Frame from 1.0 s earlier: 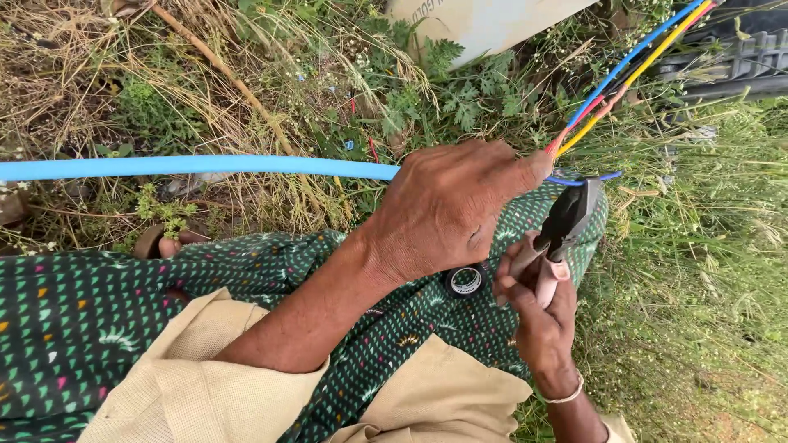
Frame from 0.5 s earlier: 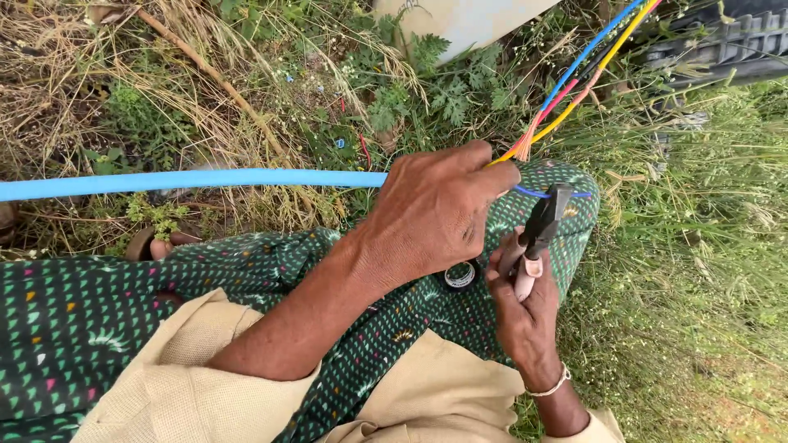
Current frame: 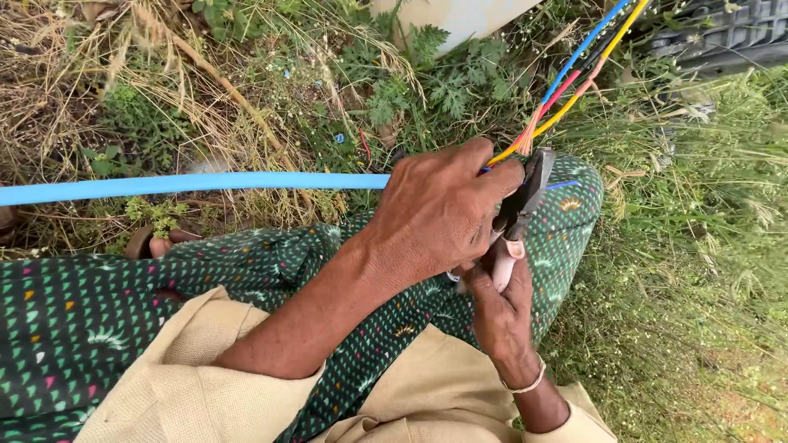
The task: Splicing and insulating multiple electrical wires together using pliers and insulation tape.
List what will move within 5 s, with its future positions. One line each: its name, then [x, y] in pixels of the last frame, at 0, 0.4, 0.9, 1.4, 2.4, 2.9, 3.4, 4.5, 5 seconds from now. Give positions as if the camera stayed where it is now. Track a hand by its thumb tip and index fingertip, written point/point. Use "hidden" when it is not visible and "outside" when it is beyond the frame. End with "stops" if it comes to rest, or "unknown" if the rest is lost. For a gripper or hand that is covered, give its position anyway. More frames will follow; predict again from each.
pliers with pink handles: [517, 221] [506, 226] [504, 219] [471, 174] hidden hidden hidden hidden hidden
light blue flat cable: [246, 180] [243, 171] [244, 174] [221, 92] [159, 147] [210, 147] [216, 158] [202, 147] [274, 103]
dark grey cable with coloured wires: [597, 47] [597, 47] [597, 47] [597, 47] [597, 47] [597, 47] [597, 47] outside outside
left hand: [496, 204]/[505, 183] [483, 196]/[503, 169] [484, 181]/[491, 130] [477, 116]/[451, 114] [445, 101]/[448, 70] [484, 130]/[501, 92] [491, 113]/[490, 106] [464, 107]/[467, 90] [699, 88]/outside
right hand: [468, 263]/[477, 243] [472, 280]/[460, 263] [538, 158]/[519, 151] [425, 159]/[452, 161] [457, 153]/[460, 130] [570, 89]/[560, 80] [559, 108]/[569, 110] outside [741, 75]/[758, 67]

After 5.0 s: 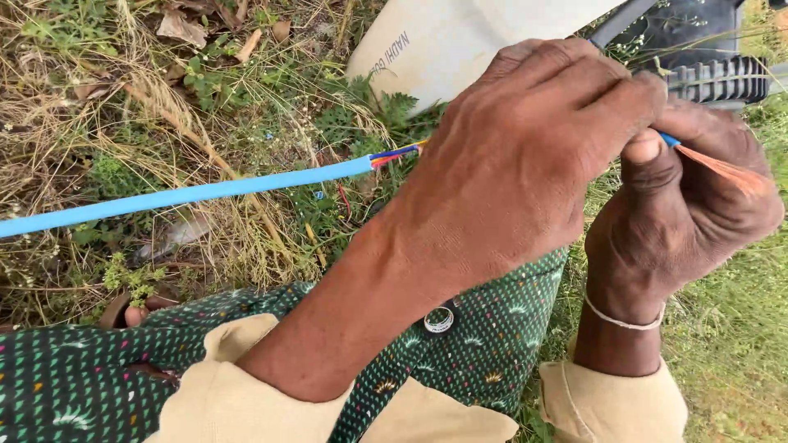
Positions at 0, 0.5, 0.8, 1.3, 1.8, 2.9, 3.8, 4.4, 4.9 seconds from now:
light blue flat cable: [228, 188] [272, 168] [255, 174] [241, 180] [231, 169] [176, 191] [179, 204] [201, 188] [210, 211]
dark grey cable with coloured wires: [616, 27] [579, 51] [585, 54] [587, 62] [569, 52] [517, 98] [491, 111] [524, 104] [510, 122]
left hand: [593, 153]/[649, 90] [571, 138]/[590, 121] [570, 123]/[578, 112] [562, 117]/[563, 105] [539, 94]/[524, 108] [499, 72]/[477, 62] [427, 144]/[416, 150] [448, 141]/[442, 146] [477, 131]/[474, 118]
right hand: [625, 141]/[641, 131] [628, 131]/[619, 130] [629, 113]/[614, 111] [617, 112]/[608, 112] [579, 113]/[580, 108] [524, 109]/[523, 89] [489, 127]/[500, 104] [479, 122]/[494, 118] [473, 137]/[494, 123]

